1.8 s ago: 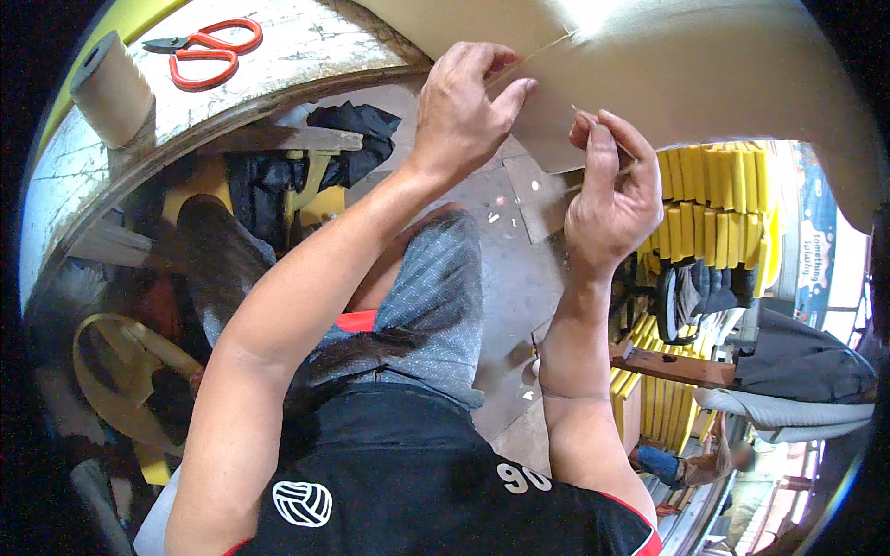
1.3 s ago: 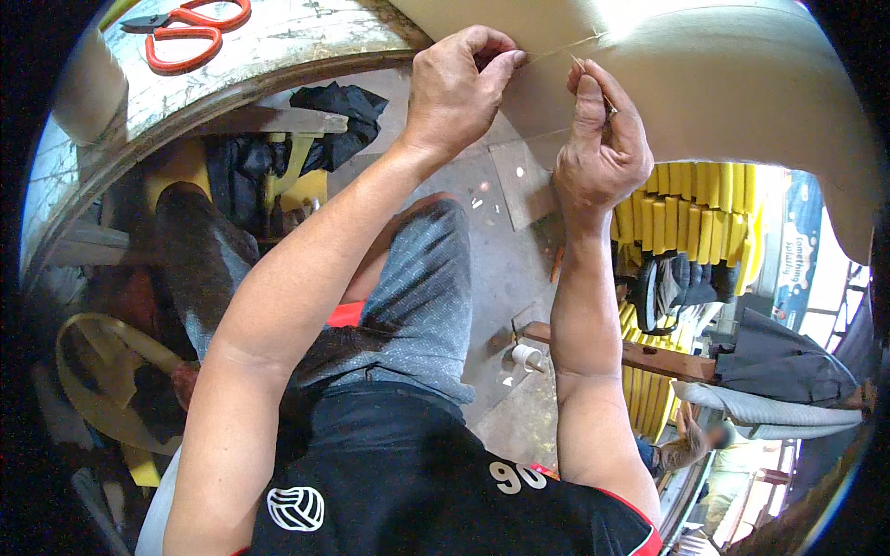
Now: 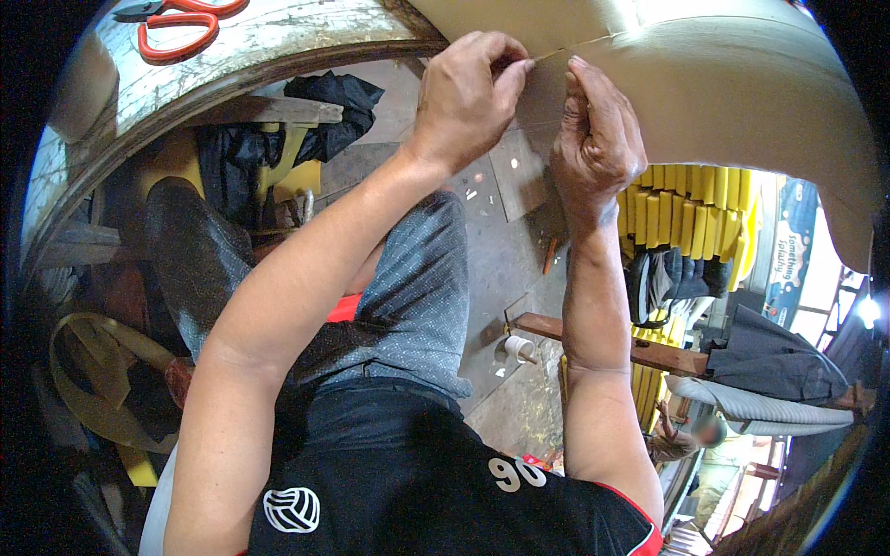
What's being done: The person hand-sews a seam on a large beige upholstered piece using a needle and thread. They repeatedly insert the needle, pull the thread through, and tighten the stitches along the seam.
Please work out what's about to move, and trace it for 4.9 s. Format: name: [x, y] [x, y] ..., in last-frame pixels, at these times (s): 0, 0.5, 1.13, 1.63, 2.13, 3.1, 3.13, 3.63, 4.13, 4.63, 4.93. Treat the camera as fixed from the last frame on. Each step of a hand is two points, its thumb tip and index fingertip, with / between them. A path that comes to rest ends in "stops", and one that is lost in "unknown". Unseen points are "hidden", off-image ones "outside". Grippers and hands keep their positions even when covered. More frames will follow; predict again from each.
curved sewing needle: [569, 53] [562, 53] [564, 52] [562, 52] [558, 54] [545, 84] [545, 87] hidden hidden hidden hidden
beige sewing thread: [553, 54] [552, 62] [555, 55] [553, 56] [553, 56] [539, 62] [539, 62] [555, 54] [540, 57] [574, 130] [601, 170]
left hand: [527, 65]/[519, 54] [535, 100]/[536, 84] [534, 103]/[537, 91] [532, 107]/[534, 92] [531, 105]/[538, 93] [529, 121]/[531, 107] [531, 124]/[531, 111] [521, 58]/[512, 46] [455, 90]/[456, 79] [441, 49]/[441, 49] [471, 62]/[457, 61]
right hand: [572, 92]/[575, 63] [581, 66]/[579, 56] [582, 55]/[583, 50] [586, 42]/[584, 43] [570, 60]/[574, 51] [576, 50]/[584, 37] [578, 54]/[592, 37] [588, 80]/[592, 54] [572, 110]/[572, 84] [629, 257]/[625, 216] [669, 352]/[669, 315]

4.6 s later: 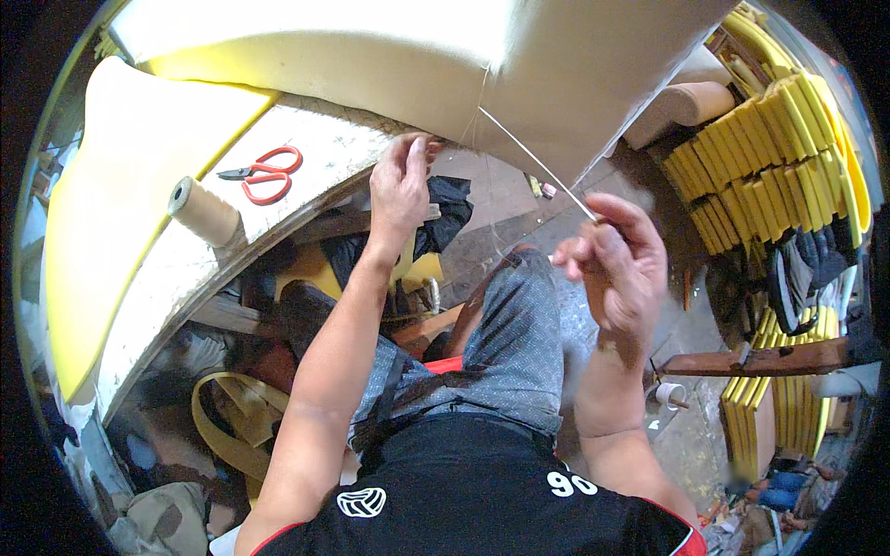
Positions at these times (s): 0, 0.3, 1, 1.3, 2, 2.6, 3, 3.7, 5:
curved sewing needle: hidden hidden hidden hidden hidden hidden [341, 346] [490, 249] [497, 104]
beige sewing thread: [528, 153] [564, 173] [523, 179] [517, 171] [428, 173] [424, 237] [435, 225] [442, 141] [491, 111]
left hand: [428, 145]/[435, 143] [459, 142]/[455, 145] [438, 188]/[439, 182] [342, 323]/[344, 315] [292, 459]/[287, 457] [298, 487]/[296, 486] [322, 365]/[323, 356] [473, 257]/[473, 235] [471, 120]/[473, 123]
right hand: [601, 234]/[586, 199] [706, 326]/[689, 280] [609, 317]/[590, 292] [608, 330]/[591, 307] [480, 179]/[486, 146] [459, 149]/[451, 143] [447, 282]/[450, 241] [519, 256]/[513, 239] [520, 120]/[504, 109]

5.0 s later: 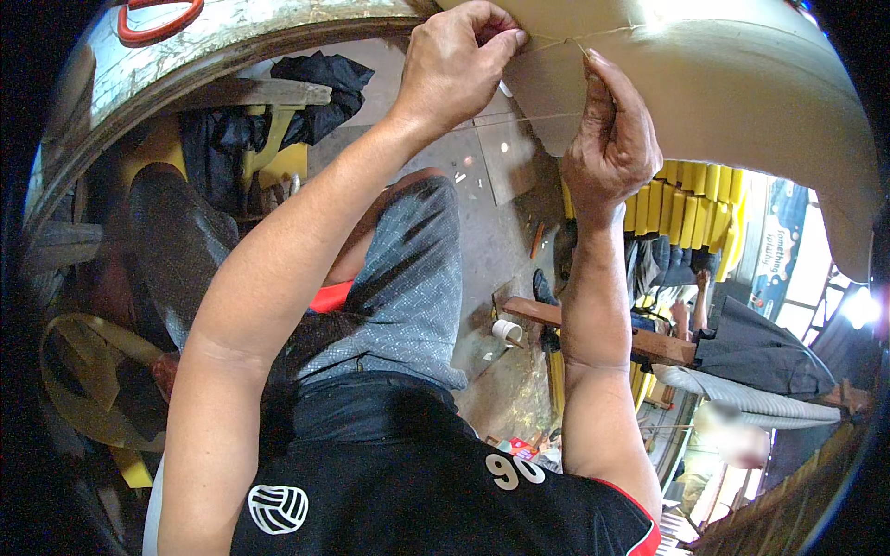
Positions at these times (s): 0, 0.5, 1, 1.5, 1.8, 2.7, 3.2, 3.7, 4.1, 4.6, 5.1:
right hand: [590, 79]/[592, 62] [587, 82]/[586, 64] [590, 76]/[590, 59] [599, 62]/[599, 54] [593, 52]/[594, 46] [597, 63]/[594, 46] [598, 65]/[592, 49] [584, 69]/[586, 51] stops

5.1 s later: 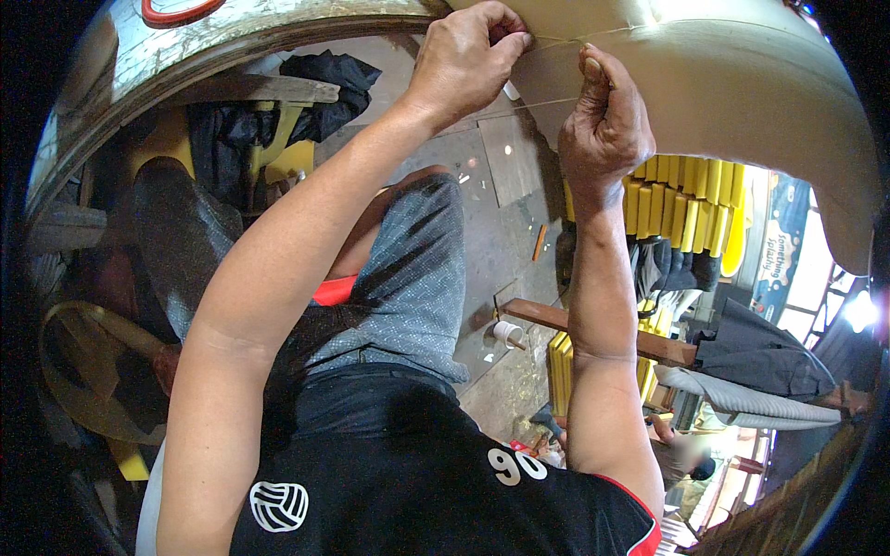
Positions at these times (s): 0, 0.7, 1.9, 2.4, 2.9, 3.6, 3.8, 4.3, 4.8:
curved sewing needle: [580, 40] [576, 43] hidden hidden hidden hidden hidden hidden [505, 198]
beige sewing thread: [556, 43] [554, 46] [558, 45] [524, 42] [392, 71] [359, 130] [338, 169] [457, 138] [549, 61]
left hand: [522, 32]/[510, 31] [522, 37]/[511, 37] [541, 50]/[532, 34] [321, 139]/[325, 129] [139, 380]/[132, 369] [169, 442]/[160, 434] [141, 399]/[138, 396] [315, 327]/[326, 312] [485, 195]/[489, 187]
right hand: [585, 65]/[590, 53] [586, 45]/[592, 41] [610, 44]/[603, 34] [592, 153]/[571, 98] [553, 175]/[559, 126] [453, 65]/[445, 49] [454, 73]/[456, 61] [429, 326]/[455, 228] [515, 254]/[525, 223]

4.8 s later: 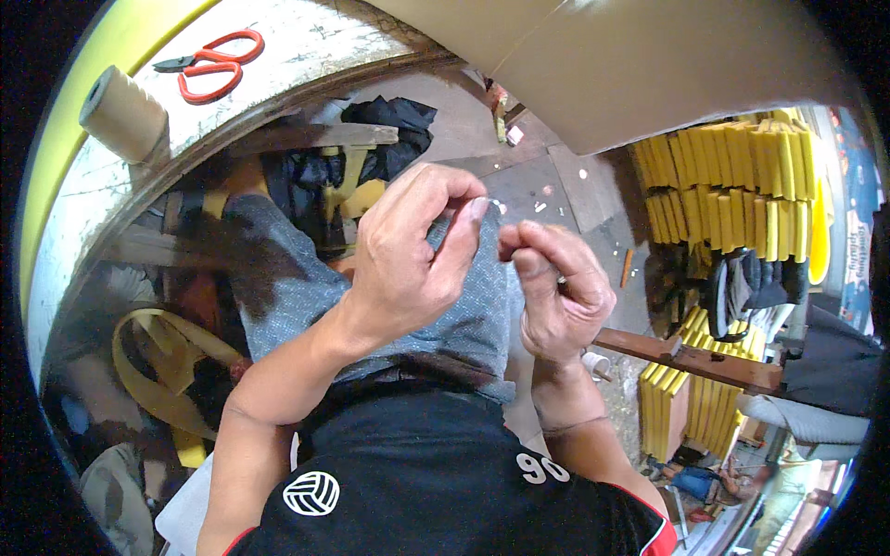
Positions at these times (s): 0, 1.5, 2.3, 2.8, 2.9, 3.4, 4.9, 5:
curved sewing needle: [494, 206] [538, 42] [530, 46] [533, 44] [535, 42] [536, 42] [532, 48] [532, 48]
beige sewing thread: [503, 63] [527, 54] [525, 62] stops
left hand: [474, 205]/[473, 197] [516, 82]/[509, 72] [524, 96]/[519, 84] stops
right hand: [510, 262]/[521, 229] [560, 81]/[546, 51] [544, 75]/[541, 55] [548, 59]/[549, 49] [549, 56]/[551, 48] [555, 66]/[546, 47] [545, 44]/[549, 34] [545, 46]/[548, 35]

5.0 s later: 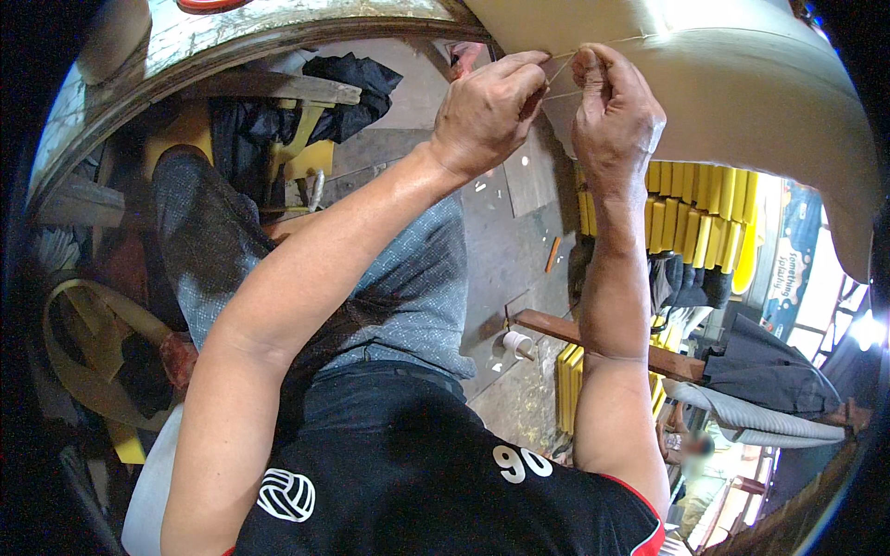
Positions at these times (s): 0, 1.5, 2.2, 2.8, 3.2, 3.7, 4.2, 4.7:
beige sewing thread: [560, 67] [563, 49] [544, 52] [528, 67] [411, 80] [345, 100] [381, 164] [483, 124]
left hand: [540, 95]/[540, 82] [515, 40]/[510, 33] [490, 63]/[483, 52] [372, 135]/[374, 126] [160, 343]/[156, 338] [199, 450]/[201, 452] [159, 402]/[158, 404] [318, 327]/[337, 321]
right hand: [584, 57]/[587, 48] [591, 79]/[596, 60] [553, 94]/[554, 66] [571, 251]/[559, 209] [566, 244]/[565, 204] [500, 99]/[483, 74] [465, 102]/[462, 82] [494, 276]/[515, 202]

